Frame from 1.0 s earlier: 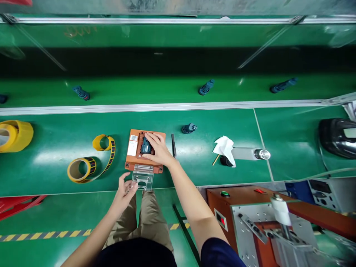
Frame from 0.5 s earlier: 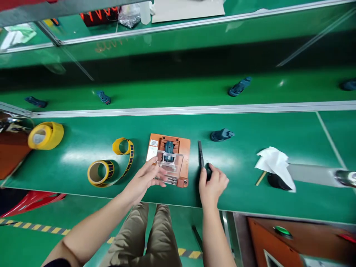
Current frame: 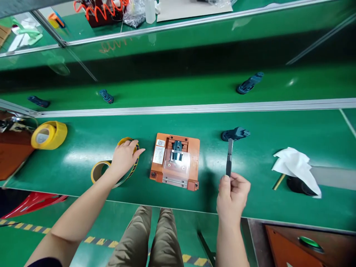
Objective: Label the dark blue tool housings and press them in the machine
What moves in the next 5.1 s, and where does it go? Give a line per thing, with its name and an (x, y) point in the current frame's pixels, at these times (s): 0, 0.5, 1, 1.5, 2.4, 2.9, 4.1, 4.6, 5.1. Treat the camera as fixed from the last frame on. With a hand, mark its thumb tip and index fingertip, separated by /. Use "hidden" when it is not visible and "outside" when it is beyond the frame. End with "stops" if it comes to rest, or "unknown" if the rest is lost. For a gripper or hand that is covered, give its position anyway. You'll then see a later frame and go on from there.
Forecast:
long black tweezers: (229, 162) (209, 154) (148, 144) (146, 144) (209, 144) (210, 142) (206, 141) (251, 153) (213, 161)
yellow roll of dark labels: (113, 166) (111, 173) (111, 177) (113, 177) (112, 166) stops
clear hinged jig cover: (177, 165) (177, 165) (177, 165) (177, 165) (177, 165) (177, 165) (177, 165) (176, 165) (172, 204)
left hand: (140, 149)/(137, 142) (127, 154)/(126, 149) (124, 162)/(122, 164) (126, 161)/(125, 163) (174, 188)/(181, 175) (174, 186)/(181, 174) (172, 179)/(181, 164) (181, 177)/(179, 150) (163, 212)/(174, 214)
right hand: (223, 176)/(229, 175) (202, 163)/(196, 160) (138, 149)/(140, 146) (135, 150)/(138, 148) (194, 149)/(195, 148) (194, 149)/(195, 147) (192, 148)/(194, 146) (221, 153)/(221, 149) (210, 167)/(211, 154)

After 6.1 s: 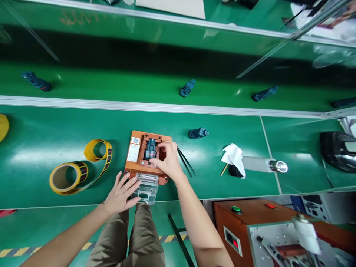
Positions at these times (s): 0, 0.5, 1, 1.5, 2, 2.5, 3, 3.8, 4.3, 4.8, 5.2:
dark blue tool housing: (150, 149) (154, 212) hidden hidden hidden hidden (251, 248) outside hidden hidden hidden
dark blue tool housing: (187, 88) (187, 88) (187, 88) (187, 88) (187, 88) (187, 88) (198, 105) (212, 130) (248, 161) stops
left hand: (136, 194)/(141, 182) (127, 199)/(134, 181) unknown
right hand: (148, 157)/(155, 144) (144, 228)/(158, 197) unknown

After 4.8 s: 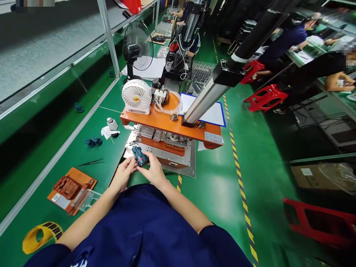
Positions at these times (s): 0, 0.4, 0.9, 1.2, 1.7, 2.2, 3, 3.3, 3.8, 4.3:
dark blue tool housing: (140, 156) (146, 157) (148, 173) (146, 176) (145, 178) (145, 178) (148, 176) (148, 175) stops
left hand: (136, 159)/(139, 158) (149, 162)/(148, 157) (150, 179)/(149, 168) (146, 182)/(146, 171) (145, 184)/(145, 173) (145, 185)/(146, 173) (147, 182)/(147, 171) (147, 181)/(147, 171) (148, 180)/(149, 170) (150, 180)/(150, 170)
right hand: (138, 167)/(141, 153) (144, 170)/(147, 155) (149, 172)/(150, 167) (146, 175)/(147, 171) (144, 176)/(146, 174) (145, 176)/(147, 174) (148, 175)/(148, 172) (147, 174)/(149, 172) (149, 174)/(150, 171) (152, 173)/(153, 171)

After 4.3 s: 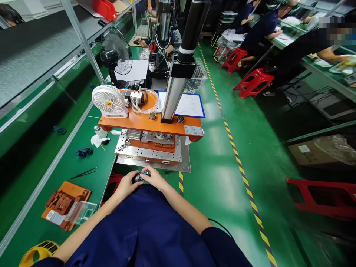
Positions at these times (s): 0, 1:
dark blue tool housing: (141, 177) (144, 155)
left hand: (141, 182)/(141, 172) (144, 159)/(143, 152)
right hand: (141, 175)/(142, 173) (163, 140)/(163, 136)

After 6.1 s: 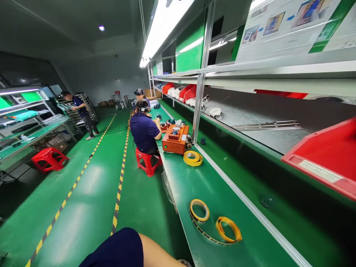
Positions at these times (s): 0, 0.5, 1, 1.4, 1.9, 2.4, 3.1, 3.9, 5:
yellow roll of dark labels: (211, 222) (211, 222) (211, 222) (211, 222) (211, 222) (211, 222) (218, 216) (218, 220) (208, 215)

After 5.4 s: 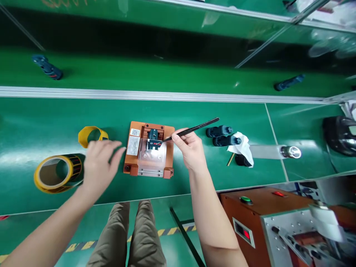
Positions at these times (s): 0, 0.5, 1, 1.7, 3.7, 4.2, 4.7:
long black tweezers: (190, 130) (190, 132) (189, 133) (211, 139) hidden hidden hidden
left hand: (123, 151)/(122, 144) (150, 179)/(156, 167) (152, 178)/(158, 162) (157, 166)/(155, 137) unknown
right hand: (173, 135)/(174, 135) (171, 139)/(172, 138) (171, 139)/(171, 139) (196, 139)/(194, 138) unknown

